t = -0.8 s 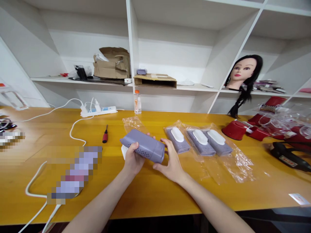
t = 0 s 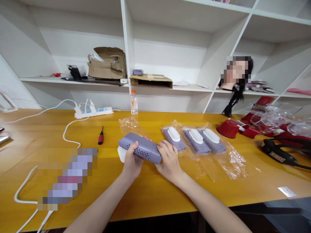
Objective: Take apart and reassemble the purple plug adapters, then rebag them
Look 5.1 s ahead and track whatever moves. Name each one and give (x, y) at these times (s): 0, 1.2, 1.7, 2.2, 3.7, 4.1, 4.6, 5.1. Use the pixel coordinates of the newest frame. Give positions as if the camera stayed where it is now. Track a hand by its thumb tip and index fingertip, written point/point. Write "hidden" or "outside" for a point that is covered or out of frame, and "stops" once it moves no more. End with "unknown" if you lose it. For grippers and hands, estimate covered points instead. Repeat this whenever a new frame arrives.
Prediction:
purple adapter body: (141, 148) (143, 147) (147, 151) (137, 146) (118, 132) (111, 132) (137, 143) (142, 151)
white oval attachment: (122, 153) (122, 153) (122, 153) (122, 153) hidden (120, 163) (146, 138) (149, 141)
left hand: (138, 141)/(142, 136) (139, 138)/(144, 133) (145, 145)/(149, 137) (136, 140)/(140, 135) (99, 130)/(113, 123) (90, 131)/(109, 120) (131, 133)/(138, 132) (140, 137)/(148, 136)
right hand: (158, 157)/(155, 149) (150, 165)/(146, 152) (150, 169)/(147, 156) (143, 173)/(151, 142) (117, 158)/(117, 144) (127, 168)/(125, 157) (152, 140)/(153, 128) (149, 148)/(153, 130)

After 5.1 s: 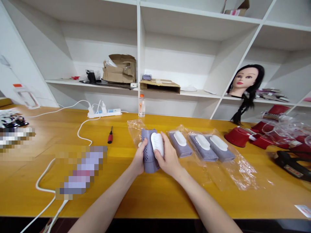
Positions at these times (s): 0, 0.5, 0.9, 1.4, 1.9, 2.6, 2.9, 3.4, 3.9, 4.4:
purple adapter body: (150, 152) (151, 152) (150, 152) (151, 153) (156, 157) (138, 138) (137, 139) (147, 156) (150, 164) (150, 163)
white oval attachment: (157, 143) (158, 148) (158, 147) (159, 149) (164, 151) (135, 131) (133, 132) (147, 154) (151, 164) (150, 163)
small white end insert: (141, 147) (141, 147) (141, 147) (141, 147) (141, 147) (155, 138) (161, 134) (170, 129) (169, 145) (165, 142)
left hand: (148, 139)/(156, 139) (148, 139)/(156, 140) (147, 139)/(156, 140) (148, 142)/(154, 142) (154, 147)/(159, 144) (125, 131)/(139, 128) (129, 130)/(140, 127) (145, 147)/(149, 142) (151, 154)/(158, 149) (149, 153)/(157, 147)
right hand: (157, 150)/(161, 132) (158, 148)/(159, 135) (158, 147)/(163, 135) (159, 147)/(159, 146) (164, 146)/(164, 140) (145, 153)/(147, 140) (144, 151)/(143, 144) (171, 133)/(169, 122) (173, 148)/(162, 136) (169, 140)/(159, 133)

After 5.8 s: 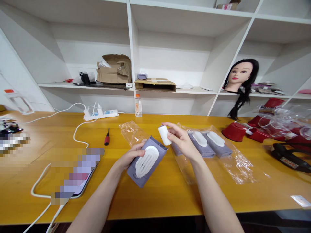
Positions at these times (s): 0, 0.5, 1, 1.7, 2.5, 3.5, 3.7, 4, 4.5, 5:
purple adapter body: (147, 162) (146, 162) (146, 163) (147, 163) (146, 165) (139, 151) (143, 160) (143, 160) (144, 159) (144, 157)
white oval attachment: (147, 161) (146, 162) (146, 163) (148, 163) (147, 165) (141, 146) (147, 157) (145, 158) (146, 158) (147, 155)
small white end insert: (165, 135) (161, 141) (159, 144) (160, 142) (156, 142) (145, 130) (155, 139) (153, 138) (156, 138) (153, 135)
translucent pink cap: (144, 140) (144, 140) (144, 140) (144, 140) (144, 140) (161, 131) (156, 133) (155, 134) (158, 133) (155, 131)
left hand: (146, 152)/(153, 147) (146, 152)/(153, 147) (145, 153)/(154, 149) (149, 153)/(155, 148) (148, 155)/(155, 150) (137, 136)/(147, 136) (145, 146)/(151, 139) (144, 146)/(150, 140) (145, 146)/(150, 139) (144, 144)/(149, 136)
right hand: (167, 134)/(162, 125) (162, 139)/(157, 131) (162, 143)/(154, 135) (163, 146)/(156, 135) (159, 143)/(151, 133) (161, 133)/(161, 127) (160, 135)/(156, 129) (158, 138)/(152, 130) (161, 136)/(157, 128) (159, 135)/(155, 127)

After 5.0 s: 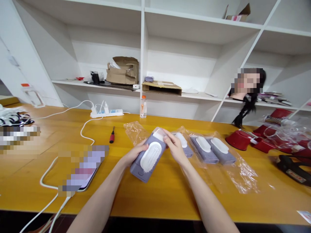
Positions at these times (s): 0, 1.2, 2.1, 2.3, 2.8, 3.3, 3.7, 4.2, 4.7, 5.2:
purple adapter body: (148, 157) (133, 139) (147, 149) (147, 161) (146, 166) (146, 165) (147, 158) (150, 156) (151, 151) (155, 157)
white oval attachment: (151, 156) (129, 132) (149, 141) (150, 154) (152, 160) (152, 159) (153, 153) (153, 149) (152, 146) (158, 152)
small white end insert: (159, 137) (133, 120) hidden hidden (157, 142) hidden hidden hidden (155, 132) (163, 136)
translucent pink cap: (160, 133) (133, 118) hidden hidden hidden hidden hidden hidden hidden hidden
clear plastic bag: (135, 131) (151, 141) (156, 130) (155, 131) (155, 132) (161, 125) (163, 125) (166, 124) (162, 118) (165, 121)
left hand: (150, 145)/(154, 137) (127, 129)/(139, 127) (142, 137)/(150, 137) (144, 147)/(154, 149) (144, 153)/(150, 158) (145, 152)/(148, 152) (146, 147)/(151, 149) (147, 147)/(155, 146) (145, 146)/(151, 144) (151, 150)/(156, 148)
right hand: (164, 137)/(161, 128) (160, 144)/(157, 137) (157, 149)/(157, 150) (157, 151)/(156, 152) (160, 144)/(159, 147) (161, 141)/(159, 142) (162, 141)/(157, 142) (163, 141)/(159, 139) (163, 145)/(159, 140) (170, 133)/(163, 135)

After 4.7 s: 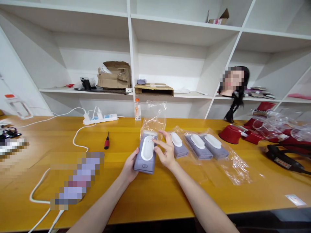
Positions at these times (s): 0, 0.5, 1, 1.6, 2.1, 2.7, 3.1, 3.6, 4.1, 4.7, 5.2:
purple adapter body: (146, 153) (151, 159) (147, 153) (153, 147) (143, 141) (148, 149) (146, 149) (150, 145) stops
white oval attachment: (148, 148) (154, 154) (148, 149) (155, 139) (144, 135) (149, 139) (145, 140) (150, 138) stops
small white end insert: (150, 134) (157, 137) hidden hidden hidden hidden hidden hidden hidden hidden hidden
clear plastic bag: (155, 119) (158, 122) (149, 124) (153, 128) (144, 137) (149, 144) (147, 145) (150, 145) (148, 149) stops
left hand: (140, 148)/(146, 146) (146, 152)/(151, 150) (140, 151)/(145, 149) (153, 161)/(137, 139) (142, 154)/(135, 137) (149, 154)/(140, 141) (146, 153)/(139, 143) (144, 153)/(143, 145) (136, 156)/(142, 145) (131, 145)/(136, 149) (143, 144)/(147, 147)
right hand: (157, 145)/(153, 141) (164, 133)/(158, 136) (153, 141)/(149, 143) (157, 139)/(153, 140) (160, 136)/(152, 145) (153, 142)/(148, 142) (150, 144)/(146, 149) (156, 140)/(155, 144) (153, 143)/(156, 139) (155, 142)/(157, 139) unknown

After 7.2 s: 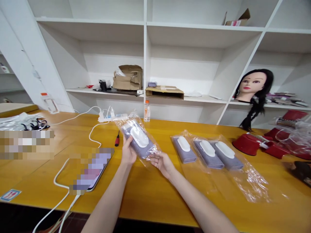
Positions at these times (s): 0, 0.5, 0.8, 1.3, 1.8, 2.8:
purple adapter body: (138, 140) (150, 144) (151, 150) (168, 151) (169, 141) (149, 144)
white oval attachment: (139, 136) (150, 138) (149, 144) (164, 148) (168, 135) (149, 141)
small white end insert: hidden hidden hidden (150, 154) (152, 136) (142, 129)
translucent pink cap: hidden hidden hidden (149, 155) (150, 136) (140, 126)
clear plastic bag: (138, 139) (143, 133) (140, 134) (137, 138) (136, 140) (133, 133)
left hand: (132, 135)/(129, 129) (139, 136)/(133, 131) (146, 140)/(144, 137) (142, 142)/(140, 140) (154, 150)/(150, 150) (144, 139)/(145, 136)
right hand: (155, 154)/(153, 153) (158, 150)/(159, 148) (157, 151)/(160, 151) (179, 142)/(181, 142) (184, 137)/(182, 136) (155, 156)/(155, 152)

